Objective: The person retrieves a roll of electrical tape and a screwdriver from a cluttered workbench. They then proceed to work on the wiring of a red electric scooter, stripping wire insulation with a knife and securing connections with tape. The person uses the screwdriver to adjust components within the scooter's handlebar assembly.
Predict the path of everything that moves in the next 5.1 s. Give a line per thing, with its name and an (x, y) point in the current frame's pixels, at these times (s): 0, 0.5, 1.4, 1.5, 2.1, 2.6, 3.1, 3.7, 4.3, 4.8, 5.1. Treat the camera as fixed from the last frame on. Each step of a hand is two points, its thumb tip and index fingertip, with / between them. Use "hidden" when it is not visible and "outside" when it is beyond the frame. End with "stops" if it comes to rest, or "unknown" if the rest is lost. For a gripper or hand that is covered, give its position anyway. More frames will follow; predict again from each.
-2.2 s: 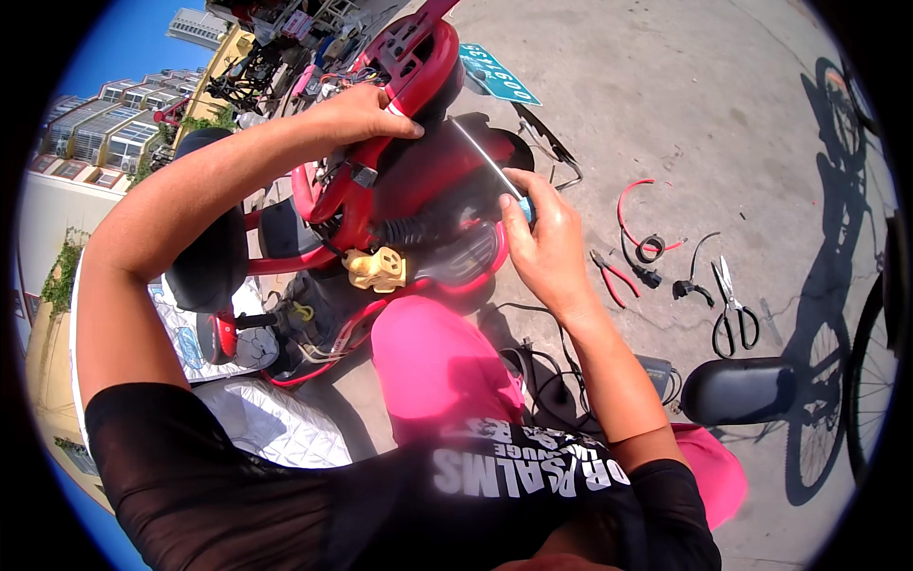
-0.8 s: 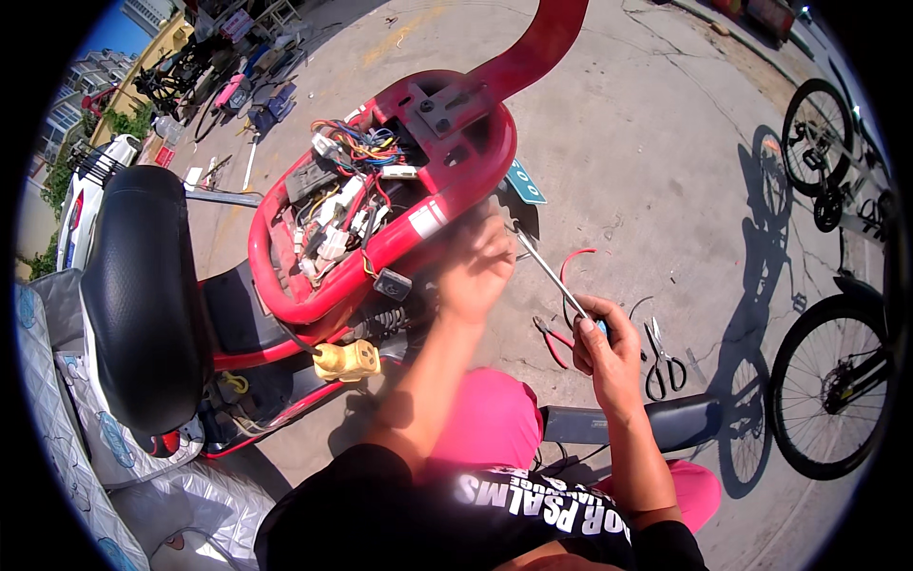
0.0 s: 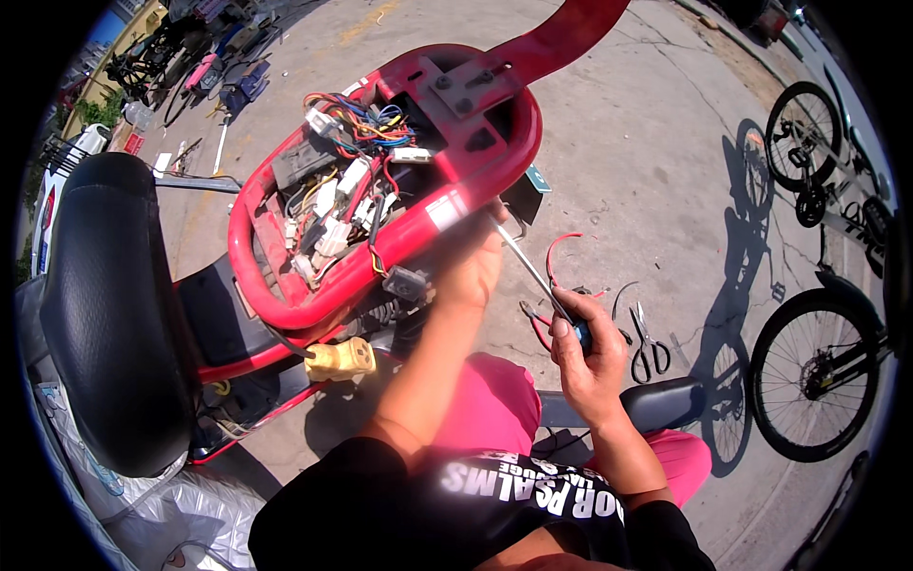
blue-handled screwdriver: (542, 285) (536, 288) (532, 287) (533, 287) (534, 278) (623, 307) (569, 258) (501, 271) (502, 281) (513, 278) (504, 278)
left hand: (490, 222)/(467, 181) (490, 219)/(467, 180) (482, 212)/(476, 181) (482, 212)/(477, 181) (481, 211)/(478, 182) (498, 277)/(497, 263) (483, 151)/(457, 125) (446, 165)/(441, 142) (452, 166)/(441, 141) (454, 165)/(441, 163) (456, 165)/(444, 167)
right hand: (556, 327)/(557, 301) (549, 325)/(550, 297) (551, 322)/(550, 295) (571, 306)/(554, 292) (579, 296)/(543, 307) (582, 310)/(569, 310) (552, 275)/(546, 286) (500, 298)/(488, 291) (505, 315)/(493, 293) (514, 309)/(516, 289) (508, 311)/(511, 288)

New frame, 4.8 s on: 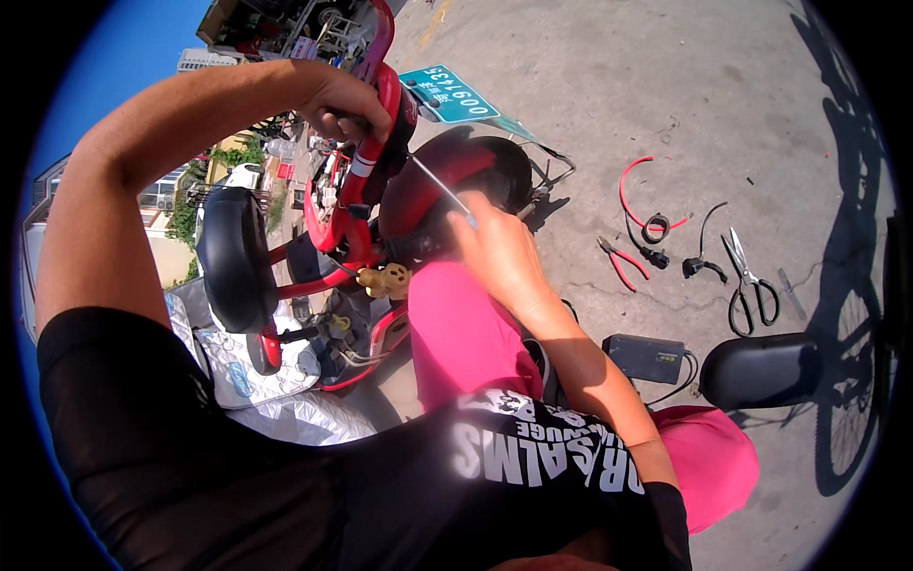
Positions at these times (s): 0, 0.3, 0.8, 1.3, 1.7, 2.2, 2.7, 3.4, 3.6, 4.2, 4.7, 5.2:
blue-handled screwdriver: (451, 196) (448, 197) (437, 191) (433, 204) (434, 190) (449, 193) (449, 193) (432, 187) (440, 191) (437, 192) (438, 196) (606, 240)
left hand: (384, 135)/(369, 138) (383, 134)/(371, 139) (384, 135)/(364, 136) (385, 133)/(368, 140) (385, 135)/(359, 137) (385, 134)/(362, 137) (387, 133)/(363, 135) (388, 132)/(373, 140) (387, 133)/(368, 137) (387, 133)/(366, 139) (375, 128)/(356, 134) (432, 151)/(408, 117)
right hand: (453, 219)/(465, 205) (456, 223)/(464, 205) (466, 235)/(457, 195) (443, 209)/(434, 219) (442, 232)/(447, 198) (460, 195)/(466, 182) (482, 187)/(454, 191) (438, 219)/(454, 187) (438, 212)/(445, 198) (441, 201)/(441, 193) (454, 201)/(445, 203) (595, 250)/(596, 248)

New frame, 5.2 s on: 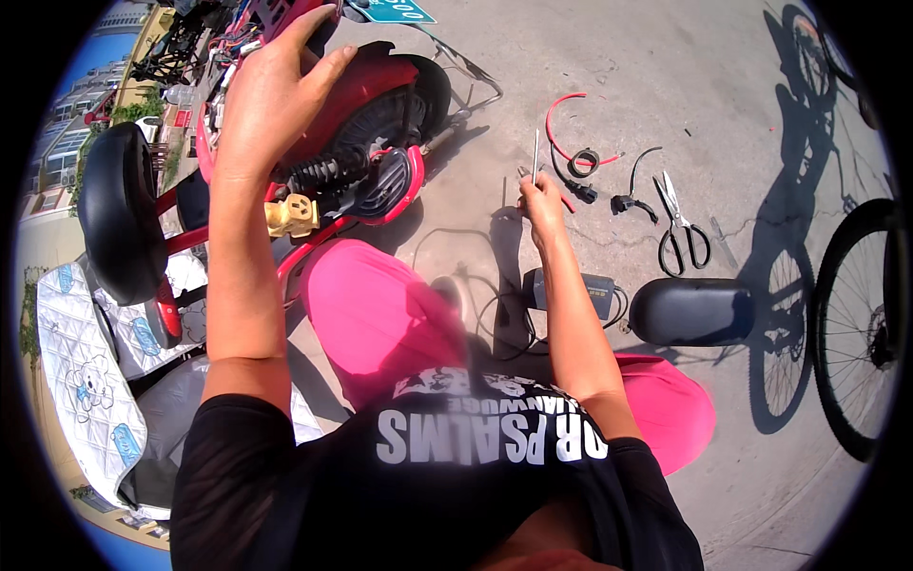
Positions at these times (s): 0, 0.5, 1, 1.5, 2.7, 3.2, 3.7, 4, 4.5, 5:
blue-handled screwdriver: (535, 168) (494, 121) (528, 90) (282, 114) (277, 11) (277, 19) (282, 26) (273, 18) (274, 30) (263, 51)
bundle of colored wires with white connectors: (226, 87) (226, 87) (226, 87) (226, 87) (245, 69) (234, 69) (247, 65) (247, 62) (239, 73) (227, 76)
left hand: (362, 44)/(336, 9) (433, 119)/(469, 108) (291, 157)/(267, 138) (275, 128)/(263, 117) (239, 56)/(235, 34) (243, 97)/(229, 87) (255, 100)/(252, 83) (255, 92)/(251, 75) (247, 89)/(238, 77) (246, 97)/(238, 88)
right hand: (523, 178)/(523, 177) (478, 134)/(479, 123) (522, 103)/(527, 105) (288, 136)/(279, 102) (288, 28)/(284, 30) (288, 30)/(285, 29) (288, 31)/(286, 27) (282, 33)/(280, 25) (282, 30)/(269, 26) (276, 36)/(260, 38)

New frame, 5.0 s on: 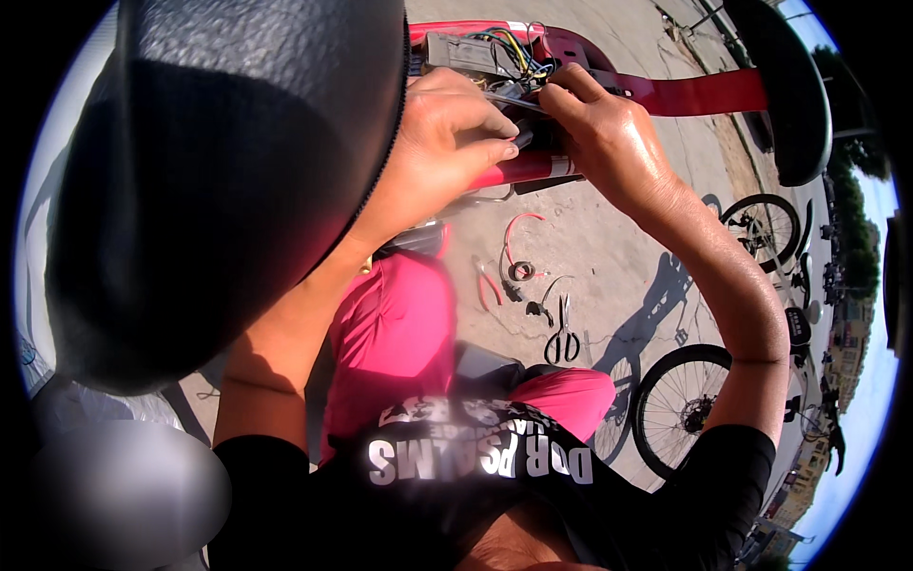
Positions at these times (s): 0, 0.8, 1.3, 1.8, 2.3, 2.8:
blue-handled screwdriver: (525, 104) (519, 105) (530, 116) (549, 151) (536, 156) (570, 105)
left hand: (498, 145)/(500, 125) (475, 150)/(497, 125) (466, 135)/(491, 125) (477, 150)/(501, 140) (471, 144)/(492, 130) (524, 55)/(513, 51)
right hand: (560, 124)/(551, 104) (538, 125)/(535, 119) (547, 135)/(536, 119) (573, 168)/(546, 134) (565, 182)/(540, 134) (576, 134)/(560, 121)

